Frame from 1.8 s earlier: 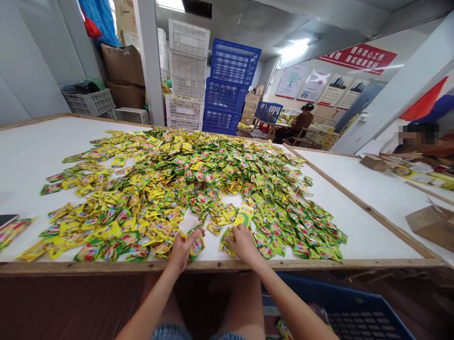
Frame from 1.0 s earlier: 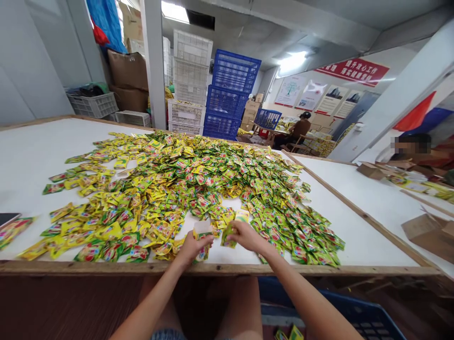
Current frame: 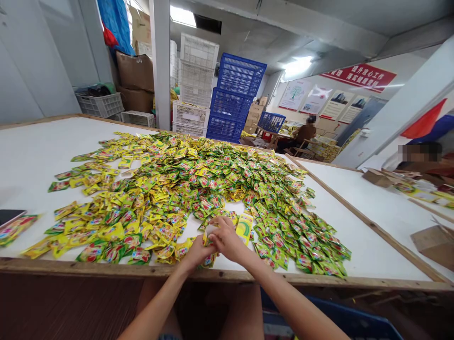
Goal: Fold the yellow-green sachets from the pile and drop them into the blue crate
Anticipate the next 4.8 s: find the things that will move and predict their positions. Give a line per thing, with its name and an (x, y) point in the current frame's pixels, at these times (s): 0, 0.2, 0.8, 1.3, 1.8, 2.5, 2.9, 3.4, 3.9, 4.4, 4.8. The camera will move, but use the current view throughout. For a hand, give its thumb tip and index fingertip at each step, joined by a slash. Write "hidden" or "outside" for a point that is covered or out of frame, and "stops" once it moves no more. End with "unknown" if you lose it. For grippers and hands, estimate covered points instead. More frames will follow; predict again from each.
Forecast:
yellow-green pouch with red print: (209, 253) (211, 248) (209, 251) (208, 251) (227, 255) hidden hidden hidden hidden hidden hidden
yellow-green pouch with white flap: (244, 229) (244, 229) (244, 229) (244, 229) (244, 229) (232, 226) (203, 244) (198, 250) stops
left hand: (221, 244)/(219, 242) (218, 240)/(215, 231) (211, 237)/(211, 232) (211, 235)/(211, 235) (205, 238)/(205, 230) (209, 240)/(209, 229) (199, 235)/(197, 227) (198, 235)/(195, 229) (200, 235)/(197, 228) (203, 237)/(203, 232) (206, 238)/(208, 235)
right hand: (212, 235)/(212, 239) (214, 238)/(213, 237) (218, 236)/(216, 235) (214, 234)/(213, 235) (235, 243)/(232, 245) (231, 242)/(234, 231) (218, 212)/(221, 210) (237, 205)/(237, 206) (233, 216)/(235, 214) (233, 222)/(230, 215) (235, 222)/(235, 217)

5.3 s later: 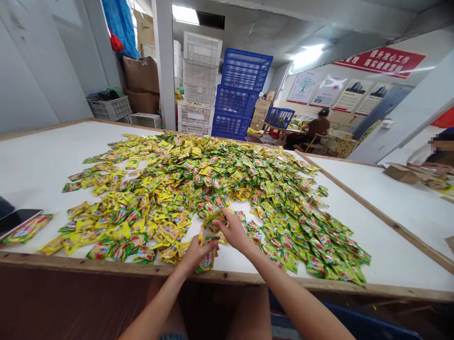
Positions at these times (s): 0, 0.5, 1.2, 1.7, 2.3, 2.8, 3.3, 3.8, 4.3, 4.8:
yellow-green pouch with white flap: (206, 255) (205, 256) (205, 257) (209, 243) (212, 251) (206, 253) (206, 251) stops
bunch of small yellow-green sachets: (214, 222) (208, 229) (209, 230) hidden hidden hidden hidden hidden hidden hidden
left hand: (219, 241)/(218, 241) (219, 243)/(216, 244) (220, 244)/(217, 243) (219, 244)/(217, 232) (213, 241)/(211, 236) (207, 241)/(211, 240) (207, 239)/(210, 238) (206, 238)/(207, 239) (206, 243)/(200, 235) (205, 242)/(200, 237)
right hand: (218, 218)/(218, 217) (208, 229)/(209, 227) (215, 235)/(209, 229) (214, 244)/(213, 243) (220, 240)/(216, 242) (212, 242)/(210, 241) (212, 241)/(210, 242) (211, 241)/(210, 236) (207, 233)/(205, 236) (210, 233)/(205, 235)

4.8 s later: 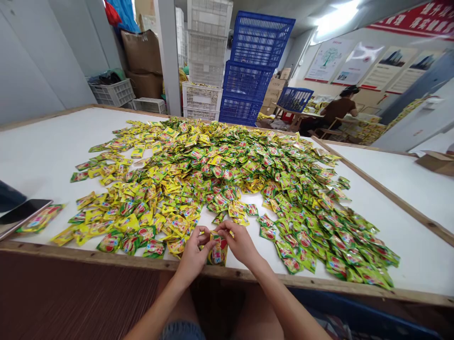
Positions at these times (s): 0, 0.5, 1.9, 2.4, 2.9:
pile of yellow and green sachets: (216, 179) (216, 179) (206, 173) (219, 169) (241, 170)
right hand: (221, 231)/(216, 233) (219, 237)/(215, 236) (230, 190)/(236, 186) (256, 198)/(248, 196) (330, 161)/(330, 162)

